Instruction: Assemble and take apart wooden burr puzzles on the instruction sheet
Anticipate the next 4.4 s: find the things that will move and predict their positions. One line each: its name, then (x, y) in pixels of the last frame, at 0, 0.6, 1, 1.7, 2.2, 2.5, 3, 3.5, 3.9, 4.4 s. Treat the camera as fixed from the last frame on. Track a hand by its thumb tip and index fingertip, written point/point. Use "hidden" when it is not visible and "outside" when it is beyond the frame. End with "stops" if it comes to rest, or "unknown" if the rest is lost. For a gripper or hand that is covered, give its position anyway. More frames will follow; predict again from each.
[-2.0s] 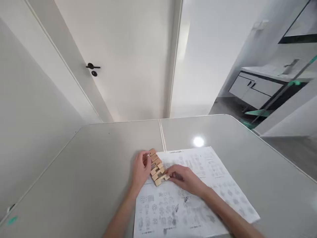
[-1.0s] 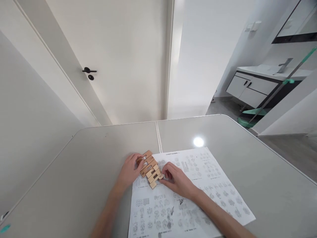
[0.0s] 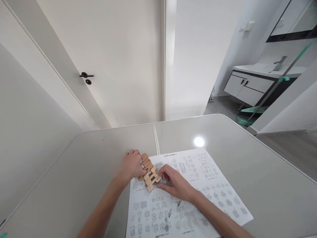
dark wooden burr puzzle: (145, 163) (144, 161) (173, 157) (180, 159) (178, 160) (176, 162) (178, 163) (175, 164) (179, 163) (168, 164)
light wooden burr puzzle: (152, 179) (152, 179) (152, 179) (152, 175) (141, 164) (136, 166) stops
left hand: (144, 169)/(141, 167) (143, 167)/(138, 165) (174, 163)/(168, 164) (155, 177)/(152, 166) (149, 166)/(143, 159) (174, 163)/(171, 167) (164, 162)/(164, 170) (163, 164)/(165, 170) (162, 163)/(165, 170) (160, 162)/(165, 159)
right hand: (158, 186)/(160, 179) (161, 176)/(163, 172) (178, 154)/(168, 151) (181, 149)/(176, 149) (178, 151)/(174, 152) (176, 154)/(169, 155) (178, 151)/(174, 155) (175, 154)/(172, 155) (179, 152)/(178, 160) (169, 163)/(167, 168)

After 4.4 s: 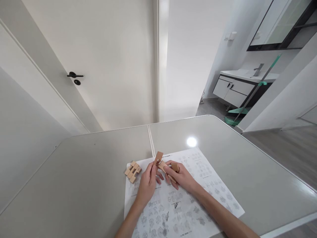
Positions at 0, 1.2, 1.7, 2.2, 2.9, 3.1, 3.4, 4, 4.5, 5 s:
dark wooden burr puzzle: (164, 166) (161, 171) (172, 171) (159, 160) (160, 163) (167, 169) (168, 166) (175, 169) (172, 168) (167, 163)
dark notched wooden piece: hidden (159, 169) (162, 170) (164, 175) stops
left hand: (156, 165)/(161, 161) (147, 164)/(149, 159) (152, 163)/(156, 161) (155, 165)/(159, 163) (154, 166)/(156, 167) (156, 168)/(159, 168) (157, 168)/(159, 170) (164, 171)/(162, 181) (163, 170)/(161, 178) (159, 165)/(159, 175)
right hand: (165, 166)/(164, 170) (163, 172)/(165, 178) (167, 171)/(172, 174) (176, 153)/(175, 161) (167, 180)/(166, 177) (170, 171)/(168, 168) (171, 166)/(168, 164) (183, 149)/(170, 158) (179, 151)/(165, 156) (177, 154)/(166, 150)

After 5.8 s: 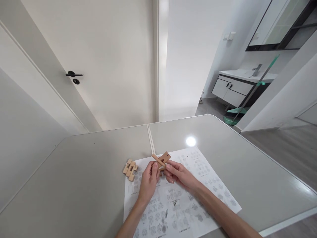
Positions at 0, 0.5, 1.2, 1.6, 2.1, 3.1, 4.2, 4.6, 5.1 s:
dark wooden burr puzzle: (161, 161) (159, 161) (160, 161) (158, 162) (152, 159) (157, 160) (162, 164) stops
dark notched wooden piece: hidden hidden hidden hidden (159, 174) (166, 161) (167, 166) hidden hidden
left hand: (157, 163)/(159, 171) (156, 164)/(161, 167) (156, 165)/(159, 171) (154, 164)/(156, 172) (148, 161)/(150, 171) (157, 164)/(161, 166) (163, 169)/(167, 174) (163, 170)/(167, 175) (165, 171)/(170, 177)
right hand: (168, 165)/(164, 169) (165, 168)/(156, 161) (166, 167)/(157, 162) (166, 166)/(156, 160) (163, 175)/(160, 169) (172, 163)/(167, 158) (172, 165)/(166, 163) (170, 163)/(167, 163) (169, 166)/(167, 164)

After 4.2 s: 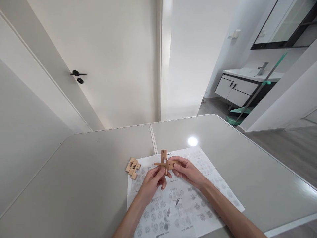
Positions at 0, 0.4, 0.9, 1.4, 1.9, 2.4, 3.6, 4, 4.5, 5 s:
dark wooden burr puzzle: (165, 163) (164, 163) (166, 164) (168, 165) (165, 163) (171, 152) (191, 145) stops
light wooden burr puzzle: (133, 168) (133, 168) (133, 168) (133, 168) (133, 168) (133, 168) (133, 168) (134, 167) (150, 170) (162, 167)
left hand: (165, 167)/(169, 173) (165, 168)/(169, 174) (167, 169)/(173, 176) (172, 173)/(177, 181) (160, 167)/(162, 180) (162, 164)/(168, 172) (152, 164)/(151, 166) (140, 171)/(129, 158) (151, 171)/(148, 160) (166, 183)/(159, 157)
right hand: (175, 164)/(169, 161) (172, 162)/(169, 162) (171, 164)/(169, 163) (173, 162)/(173, 163) (170, 165)/(168, 172) (178, 153)/(176, 158) (182, 150)/(182, 154) (177, 153)/(178, 158) (173, 156)/(174, 161) (166, 173)/(166, 160)

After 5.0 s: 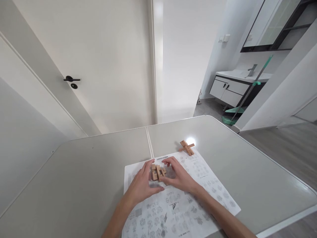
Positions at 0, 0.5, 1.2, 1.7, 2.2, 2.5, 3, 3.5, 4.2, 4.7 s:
light notched wooden block: hidden (152, 169) (158, 172) (159, 172) (160, 174) (160, 174) (161, 175) (146, 169) (142, 167) (142, 167)
left hand: (163, 188)/(156, 161) (155, 178)/(151, 159) (162, 180)/(156, 161) (163, 182)/(157, 162) (163, 183)/(159, 165) (163, 183)/(159, 165) (163, 184)/(160, 165) (150, 173)/(147, 161) (160, 178)/(155, 163) (165, 182)/(160, 167)
right hand: (162, 178)/(162, 165) (167, 176)/(164, 159) (169, 164)/(167, 173) (165, 171)/(167, 175) (165, 174)/(166, 176) (165, 173)/(167, 177) (168, 171)/(170, 175) (170, 162)/(166, 163) (171, 164)/(168, 163) (167, 169)/(163, 169)

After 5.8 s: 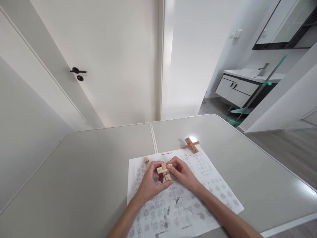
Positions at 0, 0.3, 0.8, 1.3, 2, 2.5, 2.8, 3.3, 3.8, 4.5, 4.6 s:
light wooden burr puzzle: (165, 171) (164, 171) (162, 170) (138, 157) (154, 163) (156, 163) (156, 163) (157, 163) (158, 168) (181, 148) (181, 147)
light notched wooden block: (147, 161) (147, 161) (147, 161) (148, 166) (161, 160) hidden hidden hidden hidden hidden hidden
left hand: (172, 182)/(165, 167) (171, 181)/(164, 169) (169, 180)/(162, 168) (144, 159)/(137, 153) (160, 169)/(152, 158) (161, 171)/(155, 159) (160, 170)/(156, 158) (162, 171)/(156, 159) (163, 176)/(159, 159) (155, 161)/(153, 157) (155, 161)/(153, 158)
right hand: (169, 166)/(169, 168) (169, 167)/(168, 168) (169, 166)/(167, 165) (149, 168)/(152, 168) (162, 158)/(166, 162) (161, 161)/(163, 164) (160, 163)/(162, 165) (162, 161)/(161, 158) (163, 161)/(170, 173) (181, 145)/(180, 152) (181, 144)/(179, 152)

